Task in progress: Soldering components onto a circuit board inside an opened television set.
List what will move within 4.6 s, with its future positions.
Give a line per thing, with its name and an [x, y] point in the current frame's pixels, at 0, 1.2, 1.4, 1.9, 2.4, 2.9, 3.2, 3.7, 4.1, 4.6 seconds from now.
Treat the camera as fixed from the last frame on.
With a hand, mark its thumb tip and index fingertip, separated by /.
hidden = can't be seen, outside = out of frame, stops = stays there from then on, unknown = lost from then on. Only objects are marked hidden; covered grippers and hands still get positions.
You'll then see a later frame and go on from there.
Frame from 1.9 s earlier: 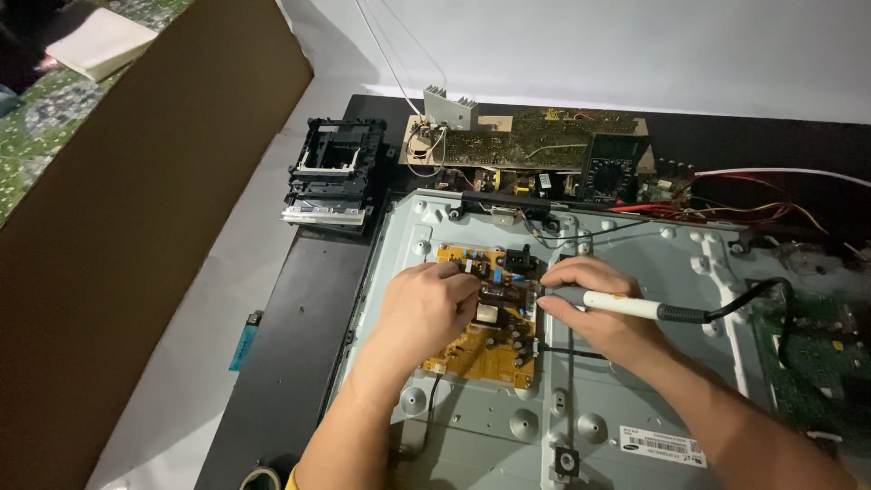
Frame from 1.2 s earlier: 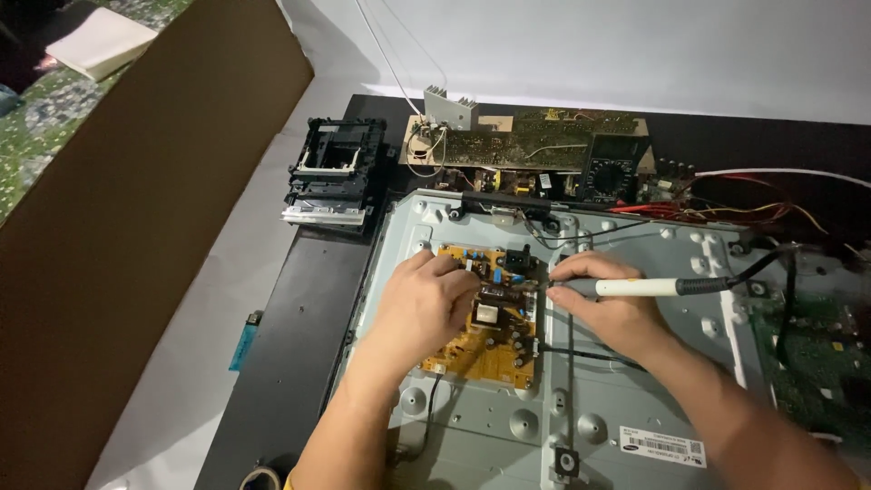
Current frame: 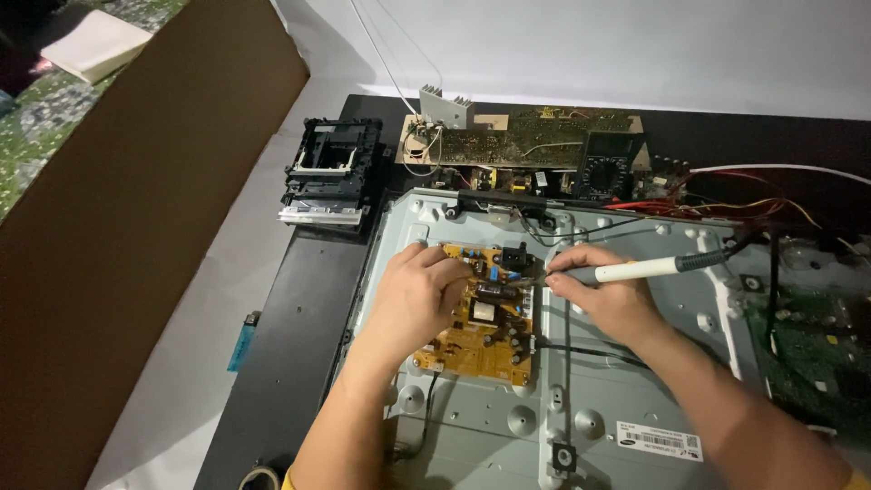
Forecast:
white and gray soldering iron: [625, 272] [622, 274] [622, 272] [622, 273] [623, 274] [623, 275] [623, 275] [637, 268] [624, 274] [650, 269]
left hand: [466, 279]/[464, 279] [470, 285]/[467, 284] [470, 285]/[467, 285] [471, 283]/[470, 284] [471, 285]/[472, 284] [473, 284]/[473, 286] [471, 287]/[474, 286] [426, 274]/[433, 265] stops
right hand: [550, 280]/[553, 268] [545, 282]/[549, 269] [546, 283]/[549, 270] [545, 284]/[548, 270] [547, 285]/[549, 271] [545, 286]/[549, 270] [547, 285]/[550, 271] [552, 276]/[559, 259] [552, 281]/[553, 262] [566, 279]/[574, 252]

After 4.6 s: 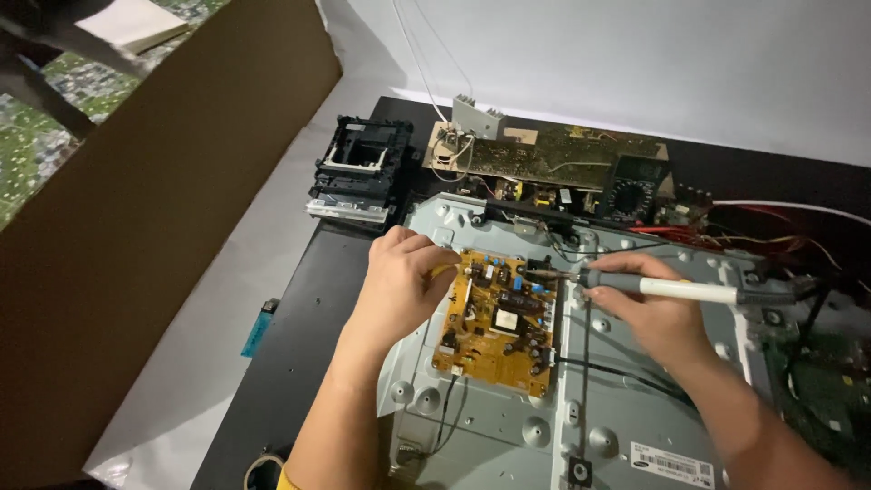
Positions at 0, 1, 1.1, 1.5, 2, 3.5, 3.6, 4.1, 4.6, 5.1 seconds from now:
white and gray soldering iron: [672, 289] [660, 259] [658, 250] [628, 230] [615, 236] [612, 252] [612, 252] [624, 239] [602, 246] [590, 251]
left hand: [454, 274]/[455, 264] [447, 262]/[452, 251] [449, 264]/[451, 252] [444, 264]/[449, 254] [448, 267]/[453, 256] [451, 266]/[451, 267] [453, 265]/[452, 266] [439, 269]/[444, 252] [452, 254]/[455, 258] [454, 255]/[457, 255]
right hand: [587, 292]/[596, 266] [607, 267]/[601, 252] [604, 258]/[599, 244] [578, 241]/[575, 231] [568, 252]/[564, 239] [562, 273]/[559, 247] [562, 272]/[560, 247] [569, 257]/[567, 235] [551, 261]/[554, 243] [543, 265]/[546, 248]

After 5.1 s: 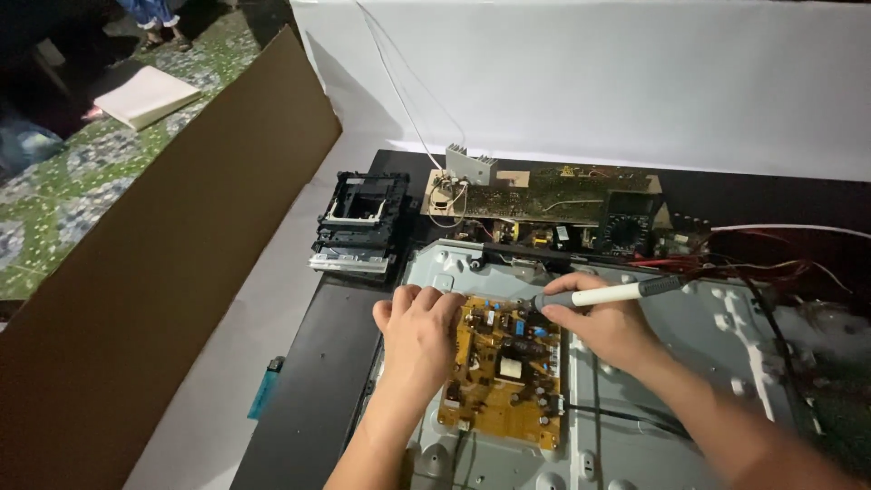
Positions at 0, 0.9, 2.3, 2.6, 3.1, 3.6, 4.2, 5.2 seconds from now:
white and gray soldering iron: [597, 295] [593, 295] [576, 278] stops
left hand: [460, 307]/[463, 306] [457, 307]/[463, 306] [460, 309]/[458, 310] [471, 311]/[467, 318] [469, 315]/[468, 312] [465, 315]/[465, 310] [462, 316]/[463, 316] [445, 304]/[445, 304]
right hand: [551, 310]/[553, 292] [545, 309]/[546, 295] [537, 308]/[538, 289] [539, 305]/[539, 294] [533, 306]/[537, 296] [531, 304]/[534, 298] [534, 295]/[537, 292] [530, 296]/[535, 294]

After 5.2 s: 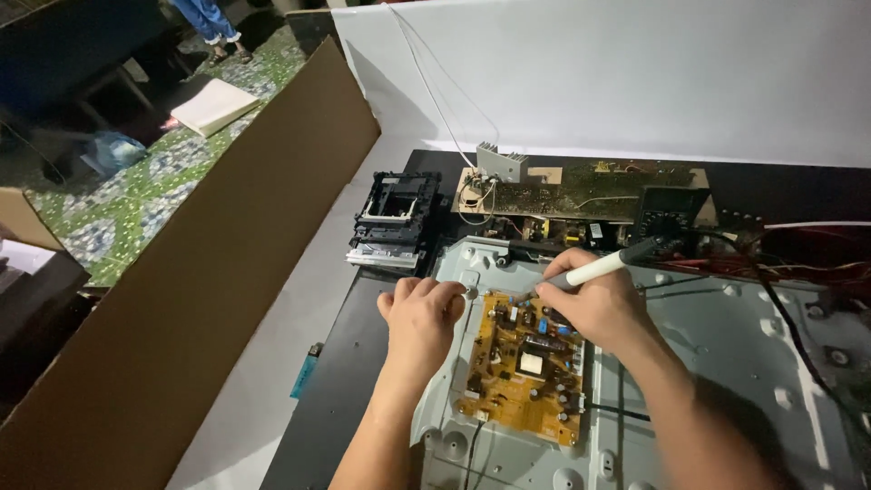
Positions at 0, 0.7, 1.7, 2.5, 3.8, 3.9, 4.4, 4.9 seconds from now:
left hand: [462, 297]/[462, 297] [472, 298]/[470, 300] [469, 299]/[470, 303] [468, 300]/[470, 304] [468, 306]/[471, 306] [469, 307]/[471, 307] [465, 300]/[467, 303] [438, 305]/[446, 305]

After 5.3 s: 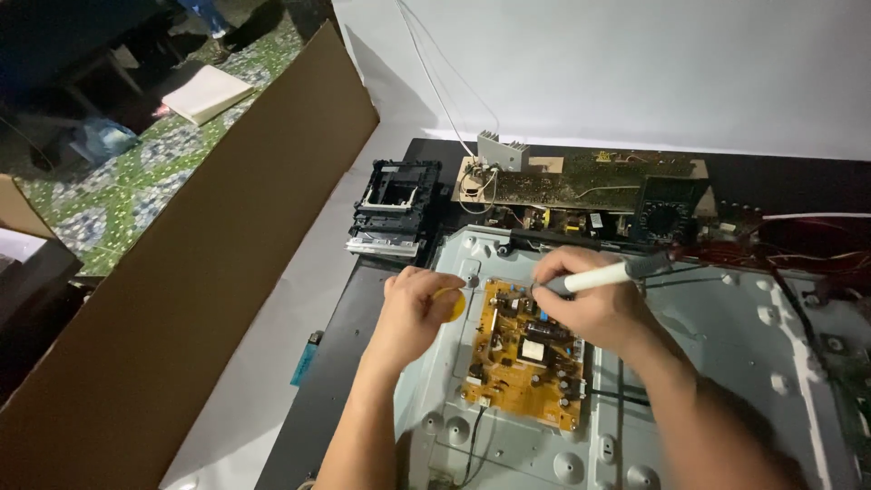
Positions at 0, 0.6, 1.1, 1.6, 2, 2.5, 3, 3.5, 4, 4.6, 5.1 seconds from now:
white and gray soldering iron: [589, 279] [575, 317] [586, 316] [605, 286] [577, 277] [562, 282] [559, 285] [559, 283] [560, 284] [573, 277] [580, 276]
yellow spool of solder wire: [450, 305] hidden hidden [416, 321] [431, 325] [439, 324] [440, 324] [441, 324] [442, 323] [448, 324] hidden
left hand: [457, 297]/[463, 291] [490, 317]/[502, 302] [473, 337]/[481, 321] [417, 313]/[422, 304] [432, 316]/[437, 310] [439, 316]/[443, 310] [439, 318]/[444, 311] [441, 317]/[445, 312] [439, 315]/[444, 310] [447, 321]/[450, 311] [441, 318]/[443, 317]
right hand: [542, 287]/[542, 291] [517, 317]/[511, 293] [532, 304]/[533, 296] [538, 278]/[534, 286] [523, 280]/[532, 290] [514, 282]/[523, 293] [512, 285]/[523, 295] [511, 285]/[521, 296] [512, 284]/[522, 295] [526, 279]/[533, 295] [530, 285]/[534, 289]

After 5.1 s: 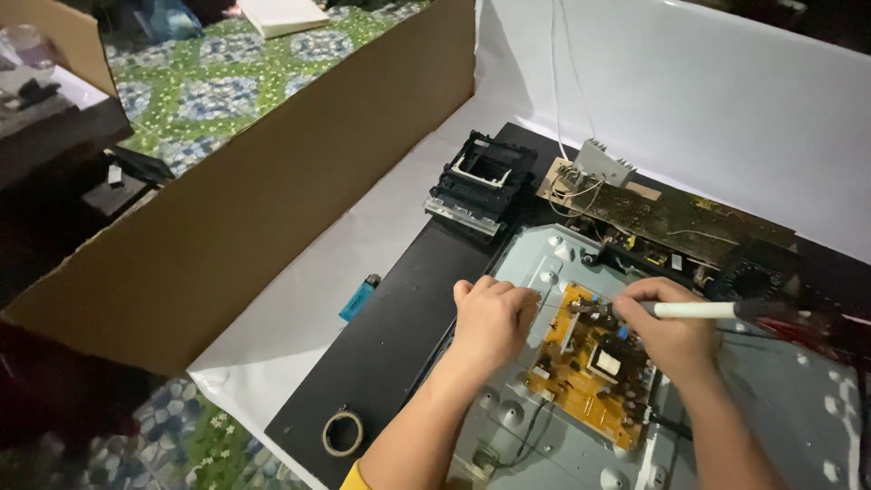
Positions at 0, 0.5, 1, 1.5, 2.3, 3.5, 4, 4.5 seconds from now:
white and gray soldering iron: [682, 310] [678, 312] [679, 314] [728, 305] [673, 330] stops
left hand: [529, 307]/[533, 306] [525, 311]/[533, 308] [528, 309]/[535, 307] [550, 323]/[553, 322] [563, 339]/[573, 335] [567, 344]/[573, 342] [568, 350]/[566, 351] [567, 351]/[567, 349]
right hand: [622, 303]/[625, 308] [619, 306]/[622, 304] [619, 306]/[621, 305] [662, 306]/[665, 307] [642, 347]/[633, 329] stops

